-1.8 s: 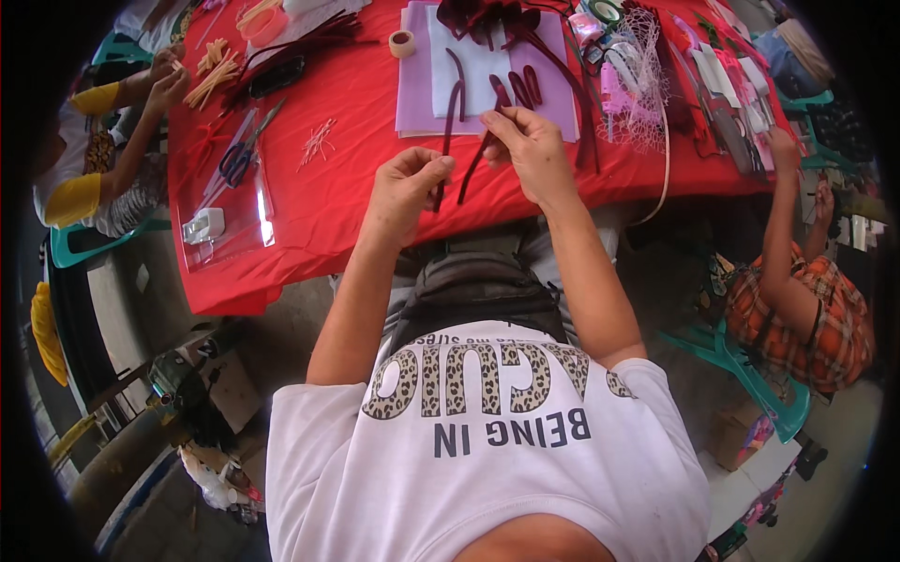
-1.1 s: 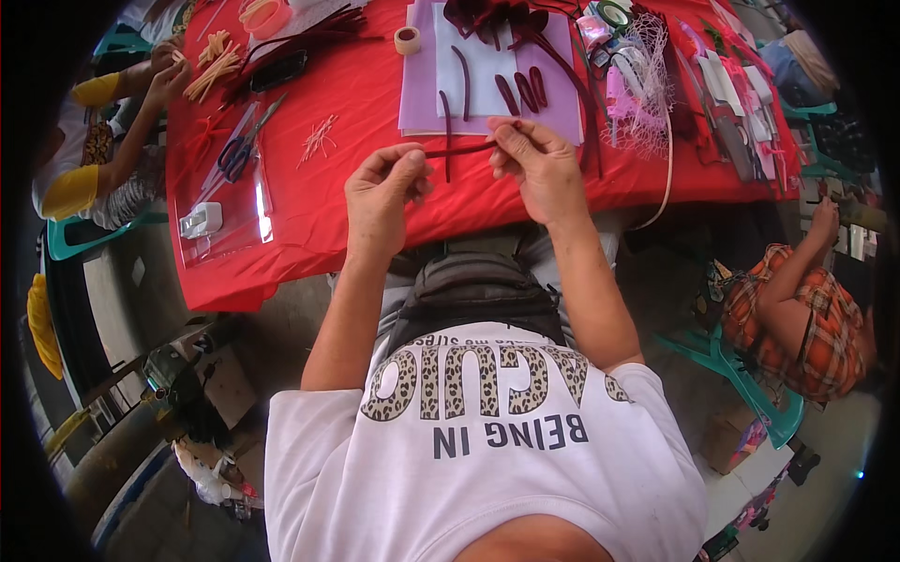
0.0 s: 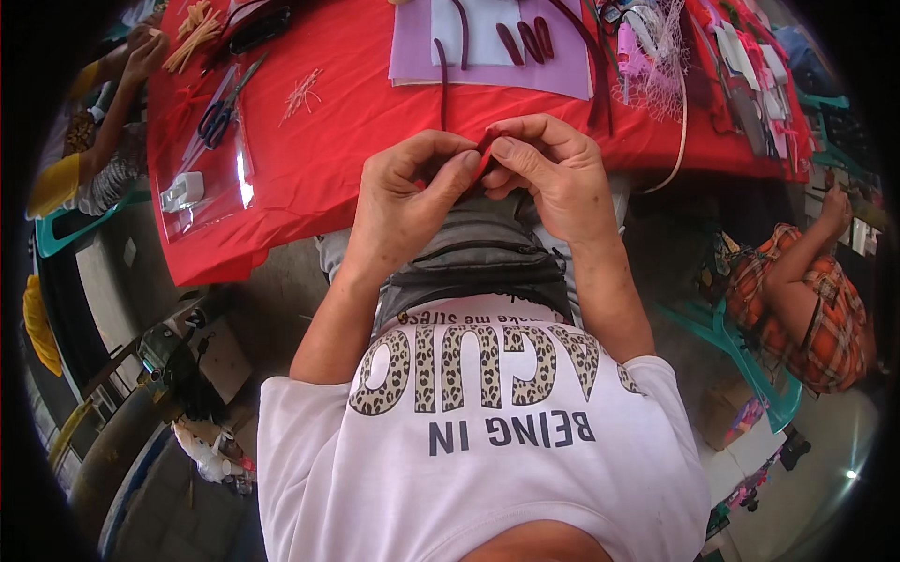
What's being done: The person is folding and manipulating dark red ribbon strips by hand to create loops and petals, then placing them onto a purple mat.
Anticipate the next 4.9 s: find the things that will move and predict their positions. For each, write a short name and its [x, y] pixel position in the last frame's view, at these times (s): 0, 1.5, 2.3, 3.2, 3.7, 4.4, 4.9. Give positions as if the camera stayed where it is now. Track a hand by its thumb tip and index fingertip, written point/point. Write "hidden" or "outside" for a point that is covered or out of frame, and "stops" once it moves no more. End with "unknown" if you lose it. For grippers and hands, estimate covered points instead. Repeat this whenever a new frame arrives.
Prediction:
dark red pipe cleaner strip: [480, 157] [488, 164] [479, 166] [486, 141] [467, 90] [482, 97] [479, 83]
left hand: [471, 161]/[475, 151] [485, 154]/[492, 161] [472, 172]/[467, 175] [456, 123]/[452, 133] [430, 68]/[433, 84] [452, 88]/[451, 93] [442, 78]/[439, 77]
right hand: [506, 141]/[495, 131] [502, 142]/[502, 138] [500, 171]/[496, 159] [518, 154]/[520, 158] [502, 110]/[501, 115] [521, 111]/[520, 114] [522, 95]/[515, 100]

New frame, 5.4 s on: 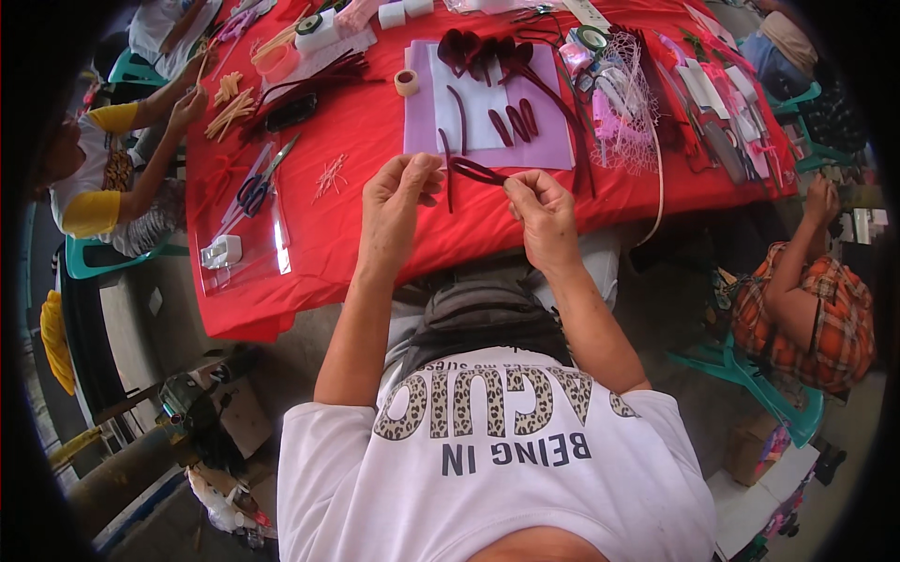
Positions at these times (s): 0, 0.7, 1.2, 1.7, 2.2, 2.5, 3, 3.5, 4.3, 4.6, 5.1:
dark red pipe cleaner strip: [477, 171] [469, 208] [486, 125] stops
dark red pipe cleaner strip: [463, 118] [463, 118] [462, 114] [478, 153] [465, 189] [458, 196] [463, 205] [468, 231] [485, 216] stops
left hand: [426, 159]/[440, 164] [451, 184]/[450, 192] [467, 147]/[453, 143] [461, 173]/[453, 172] [426, 186]/[420, 183] [411, 179]/[405, 174] [437, 187]/[431, 169] [458, 204]/[454, 189] [475, 217]/[474, 208] [479, 220]/[478, 211] [487, 238]/[477, 203]
right hand: [510, 182]/[508, 184] [490, 223]/[493, 228] [500, 140]/[507, 149] [502, 130]/[498, 138] [507, 173]/[496, 173] [498, 187]/[498, 185] [495, 202]/[485, 193] [496, 210]/[495, 205] [499, 211]/[493, 202] [503, 204]/[495, 206] [515, 191]/[511, 195]

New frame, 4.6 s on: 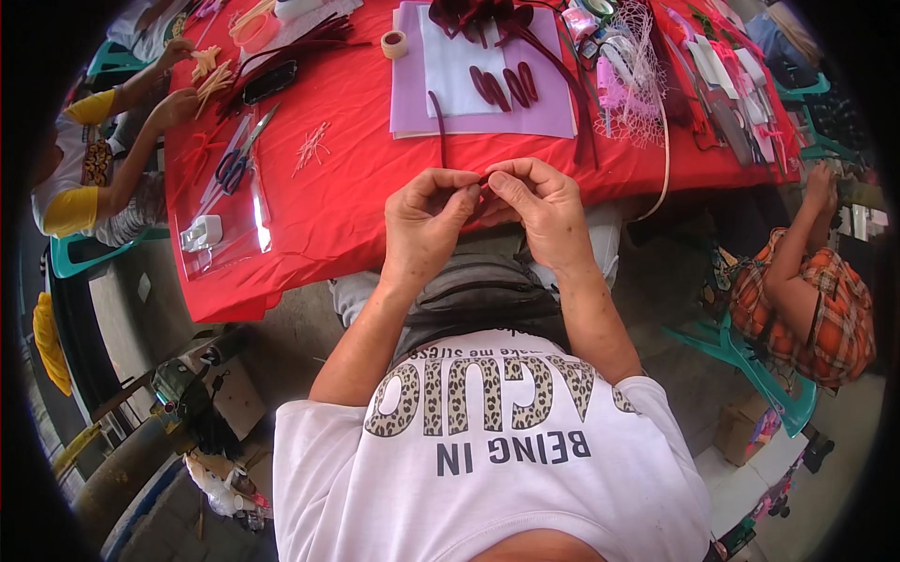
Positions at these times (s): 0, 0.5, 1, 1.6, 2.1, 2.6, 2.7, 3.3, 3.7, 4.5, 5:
dark red pipe cleaner strip: [481, 190] [482, 185] [481, 184] [470, 183] [463, 186] [471, 190] [476, 188] [481, 192] [482, 191] [474, 160] [472, 160]
left hand: [474, 191]/[473, 181] [483, 211]/[472, 172] [479, 201]/[470, 173] [483, 188]/[477, 170] [476, 187]/[474, 180] [473, 194]/[468, 185] [474, 193]/[468, 186] [476, 200]/[470, 193] [479, 199]/[473, 194] [431, 143]/[442, 148] [440, 149]/[445, 158]
right hand: [501, 174]/[492, 175] [514, 160]/[509, 164] [516, 161]/[511, 165] [508, 162]/[504, 164] [497, 175]/[492, 173] [495, 187]/[493, 179] [499, 183]/[495, 179] [498, 185]/[496, 184] [496, 187]/[501, 189] [510, 174]/[516, 173] [508, 175]/[517, 177]

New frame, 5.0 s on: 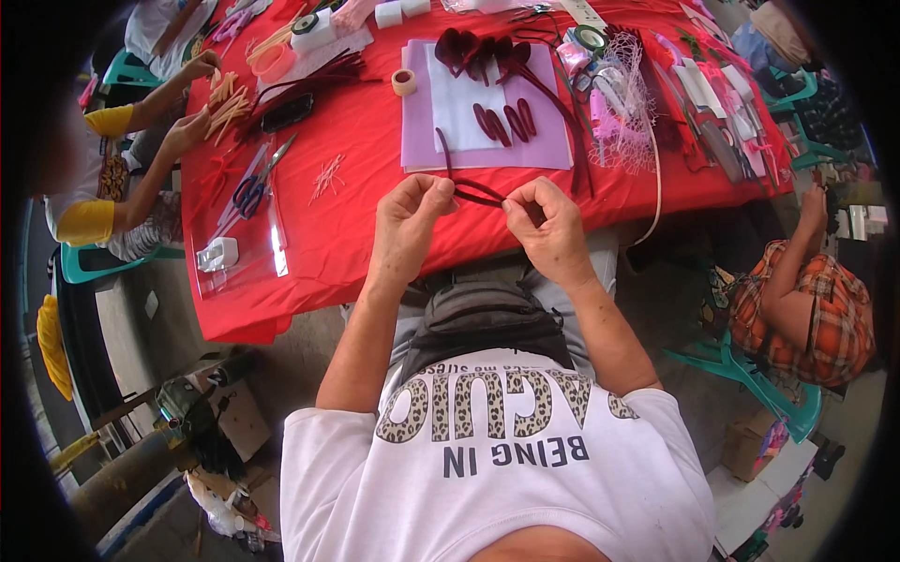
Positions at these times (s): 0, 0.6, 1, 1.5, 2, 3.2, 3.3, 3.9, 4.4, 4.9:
dark red pipe cleaner strip: [477, 192] [468, 183] [479, 142] [477, 118] stops
dark red pipe cleaner strip: [449, 164] [449, 164] [449, 164] [441, 162] [492, 171] [468, 173] [466, 174] [487, 197] [509, 204] [517, 203]
left hand: [448, 183]/[453, 191] [435, 168]/[435, 173] [449, 147]/[442, 156] [443, 176]/[432, 180] [460, 199]/[456, 202] [405, 164]/[422, 151] [400, 161]/[414, 149] [432, 164]/[433, 153] [483, 192]/[487, 182] [489, 205]/[495, 196]
right hand: [509, 206]/[517, 208] [492, 201]/[494, 207] [501, 158]/[501, 167] [492, 129]/[503, 131] [501, 145]/[495, 143] [498, 167]/[499, 160] [497, 168]/[496, 161] [499, 176]/[490, 169] [517, 187]/[510, 183] [523, 191]/[516, 182]

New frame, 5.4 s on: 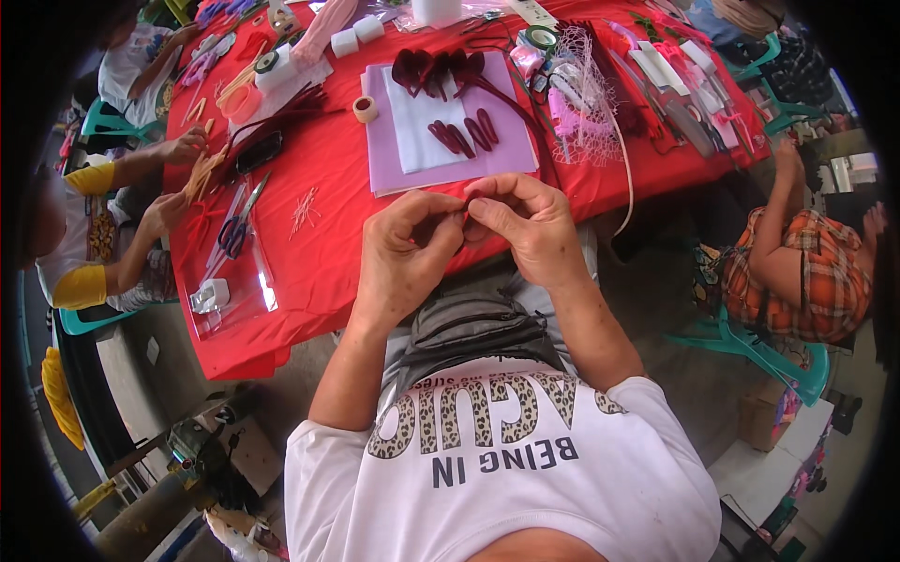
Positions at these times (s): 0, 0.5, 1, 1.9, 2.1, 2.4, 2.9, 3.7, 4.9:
dark red pipe cleaner strip: [465, 215] [463, 224] [467, 192] [463, 195] [458, 185] [448, 185] [445, 172] [433, 191] [465, 162]
left hand: [453, 218]/[458, 208] [448, 202]/[451, 192] [439, 197]/[441, 202] [432, 201]/[432, 202] [422, 186]/[424, 186] [417, 174]/[419, 179] [464, 198]/[467, 196] [460, 199]/[461, 205] [463, 193]/[466, 186]
right hand: [480, 204]/[473, 191] [492, 188]/[485, 185] [500, 178]/[498, 179] [498, 196]/[498, 199] [497, 189]/[497, 193] [479, 198]/[479, 200] [490, 190]/[488, 193] [478, 207]/[474, 208] [482, 196]/[471, 198]

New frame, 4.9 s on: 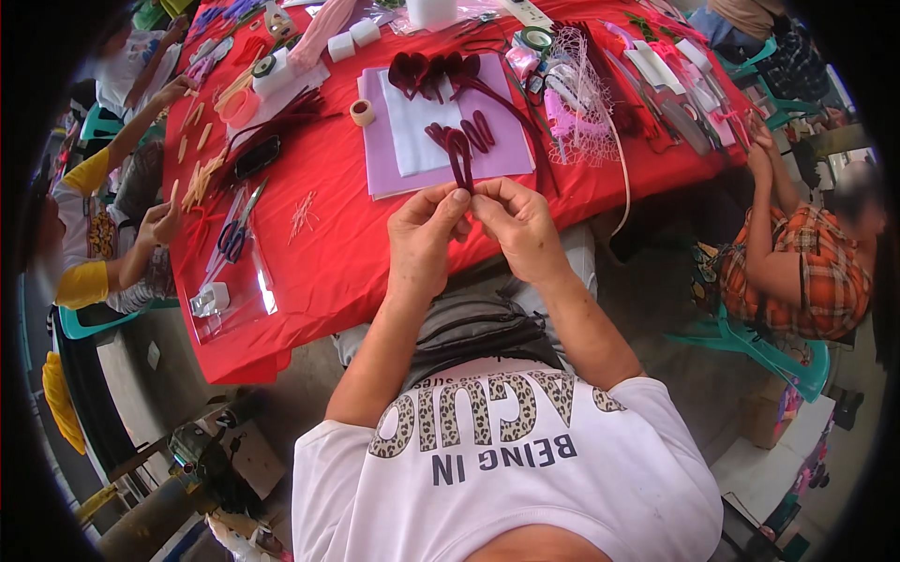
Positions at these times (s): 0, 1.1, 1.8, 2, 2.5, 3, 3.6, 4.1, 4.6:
dark red pipe cleaner strip: [461, 164] [449, 176] [466, 210] [471, 208] [444, 177] [426, 143] [426, 151] stops
left hand: [460, 195]/[463, 189] [462, 202]/[465, 203] [461, 229]/[459, 234] [466, 233]/[461, 238] [455, 200]/[456, 208] [434, 138]/[441, 161] [451, 178]/[438, 183] [469, 205]/[456, 203] [468, 225]/[457, 220]
right hand: [479, 199]/[468, 200] [486, 191]/[485, 194] [471, 189]/[472, 192] [477, 186]/[478, 191] [480, 173]/[481, 170] [520, 203]/[525, 188] outside unknown

